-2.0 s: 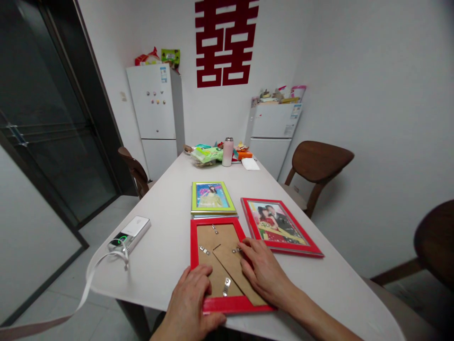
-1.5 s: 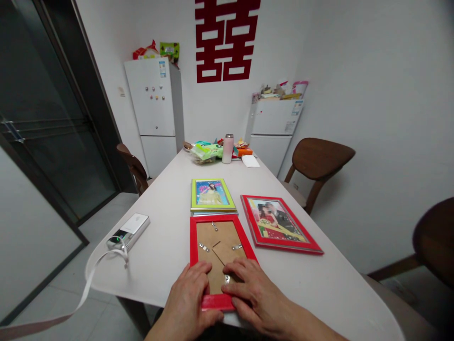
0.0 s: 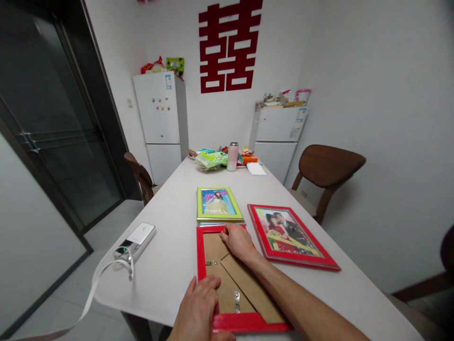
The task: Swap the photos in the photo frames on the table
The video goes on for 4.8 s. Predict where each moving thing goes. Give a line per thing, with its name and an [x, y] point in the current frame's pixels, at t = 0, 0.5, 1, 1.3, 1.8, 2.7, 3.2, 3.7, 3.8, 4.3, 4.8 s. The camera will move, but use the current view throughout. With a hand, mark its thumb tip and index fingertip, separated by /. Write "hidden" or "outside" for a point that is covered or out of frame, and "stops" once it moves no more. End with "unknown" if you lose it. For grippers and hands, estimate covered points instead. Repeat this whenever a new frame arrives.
red photo frame with purple wedding picture: [230, 273] [239, 261] [285, 235] [297, 222] [290, 227] stops
green photo frame: [219, 204] [219, 204] [219, 204] [219, 204] [219, 204] [217, 235] [231, 276] [232, 277] [232, 276] [231, 277] [229, 278]
photo of woman in yellow dress with paper insert: [218, 203] [218, 203] [218, 203] [218, 203] [218, 203] [219, 233] hidden hidden hidden hidden hidden
left hand: outside/[223, 310] [243, 322]/[230, 307] [292, 275]/[253, 232] [287, 245]/[272, 222] [265, 246]/[256, 230] [211, 251]/[206, 238] outside/[271, 305] [213, 293]/[208, 261] [209, 289]/[204, 259] [207, 287]/[203, 257] [203, 286]/[201, 257]
right hand: [223, 231]/[225, 234] [272, 249]/[261, 251] [292, 234]/[284, 221] [312, 220]/[311, 211] [302, 219]/[297, 212] [227, 236]/[225, 219] [253, 265]/[243, 240] [246, 261]/[240, 251] [234, 251]/[230, 247] [219, 239]/[215, 239] [205, 271]/[207, 270]

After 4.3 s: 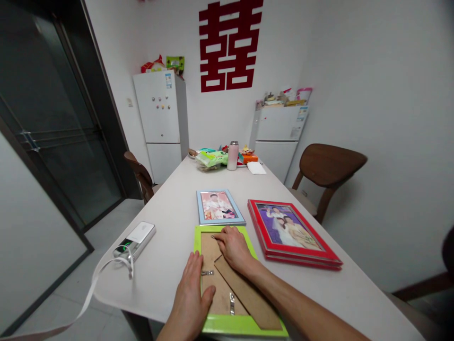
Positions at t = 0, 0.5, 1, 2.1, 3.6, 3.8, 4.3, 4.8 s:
green photo frame: [231, 277] [229, 278] [230, 278] [234, 281] [232, 274] [233, 274] [238, 265] [235, 265]
large brown backing board with stand: [230, 275] [228, 275] [229, 275] [229, 265] [165, 273] stops
left hand: [207, 287]/[202, 257] [203, 286]/[201, 257] [200, 288]/[200, 257] [211, 275]/[205, 254] [201, 296]/[202, 267] [222, 305]/[220, 272] [270, 330]/[243, 263] [248, 295]/[250, 262]
right hand: [219, 239]/[215, 239] [205, 271]/[206, 269] [235, 299]/[221, 293] [241, 279]/[232, 258] [233, 292]/[231, 293] [258, 276]/[253, 264] [262, 259]/[262, 233] [252, 253]/[253, 226]

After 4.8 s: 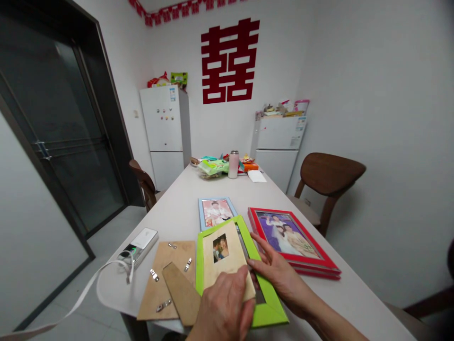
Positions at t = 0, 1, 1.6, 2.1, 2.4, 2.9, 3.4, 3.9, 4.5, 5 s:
green photo frame: [233, 269] [230, 279] stops
large brown backing board with stand: [170, 278] [170, 278] [170, 278] [170, 278] [170, 278] [170, 278] [172, 278] [169, 266] [228, 274] [229, 275]
photo of woman in yellow dress with paper insert: [227, 263] [193, 276] [200, 257] [225, 263] [235, 273] [230, 273] [227, 274] [228, 275] hidden hidden
left hand: [244, 298]/[246, 265] [167, 299]/[169, 280] [203, 298]/[207, 261] [206, 269]/[201, 252] [214, 300]/[209, 268] [218, 310]/[216, 273] [152, 328]/[157, 289] [158, 308]/[157, 280] [224, 316]/[218, 284] [224, 316]/[225, 294]
right hand: [249, 257]/[251, 233] [235, 268]/[231, 256] [212, 246]/[208, 244] [242, 249]/[234, 237] [246, 253]/[234, 240] [240, 252]/[239, 251] [222, 259]/[224, 252] [184, 304]/[175, 270] [256, 303]/[237, 283] [259, 304]/[240, 286]

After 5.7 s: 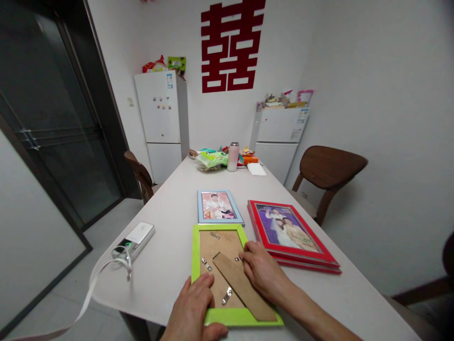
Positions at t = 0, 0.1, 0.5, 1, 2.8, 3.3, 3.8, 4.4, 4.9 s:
green photo frame: [227, 271] [227, 271] [224, 272] [224, 271] [233, 240] [295, 218] [287, 224] stops
large brown backing board with stand: [226, 268] [226, 268] [224, 269] [223, 267] [223, 237] hidden hidden hidden hidden
photo of woman in yellow dress with paper insert: hidden hidden hidden hidden hidden [296, 216] [287, 223] stops
light blue photo frame: [219, 207] [219, 207] [219, 207] [219, 207] [219, 207] [219, 207] [221, 205] [219, 253] [219, 247]
pink portrait photo with paper insert: [219, 206] [219, 206] [219, 206] [219, 206] [219, 206] [219, 206] [220, 203] [219, 251] [216, 243]
right hand: [246, 261]/[241, 265] [248, 263]/[242, 266] [237, 299]/[225, 296] [226, 296]/[217, 295] [249, 252]/[234, 255] [311, 213]/[303, 210] [306, 214]/[302, 210] [242, 244]/[236, 227] [249, 241]/[244, 222]

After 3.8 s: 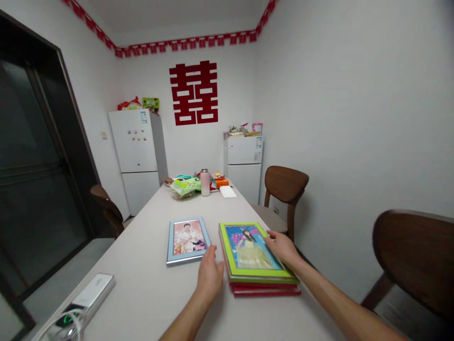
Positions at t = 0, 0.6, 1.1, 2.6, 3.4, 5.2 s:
light blue photo frame: [189, 239] [182, 301] [168, 299] [176, 296] [166, 296] [152, 300]
small brown backing board with stand: hidden hidden hidden [163, 299] [154, 299] [155, 296]
pink portrait photo with paper insert: [189, 237] [184, 297] [171, 291] hidden hidden hidden
left hand: [219, 263]/[215, 246] outside/[189, 340] outside/[164, 324] outside/[166, 330] outside/[165, 330] outside/[170, 326]
right hand: [264, 238]/[262, 233] [206, 283]/[201, 263] [206, 280]/[203, 259] [204, 272]/[200, 277] [180, 314]/[178, 318] [185, 279]/[186, 266]

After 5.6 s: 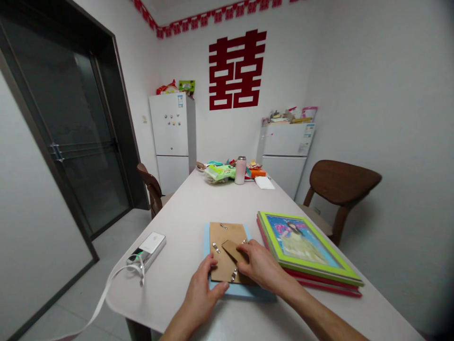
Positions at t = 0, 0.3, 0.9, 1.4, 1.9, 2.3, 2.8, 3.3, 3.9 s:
light blue photo frame: [234, 262] [234, 262] [231, 258] [239, 259] [241, 256] [233, 262] stops
small brown backing board with stand: [231, 252] [204, 252] [179, 266] [172, 261] stops
pink portrait photo with paper insert: hidden [232, 251] [232, 251] [238, 257] [222, 242] [198, 256] [199, 257] [199, 241] [239, 257]
left hand: [223, 283]/[218, 262] [192, 259]/[188, 246] [164, 270]/[163, 259] [183, 279]/[183, 264] [226, 261]/[226, 240] [182, 271]/[180, 259] [181, 272]/[179, 263] [198, 268]/[203, 245] [213, 274]/[209, 256]
right hand: [240, 261]/[236, 253] [214, 268]/[211, 258] [249, 261]/[247, 248] [256, 251]/[255, 232] [251, 247]/[253, 227] [255, 261]/[249, 251] [233, 260]/[229, 244] [214, 239]/[209, 231] [251, 245]/[242, 235]

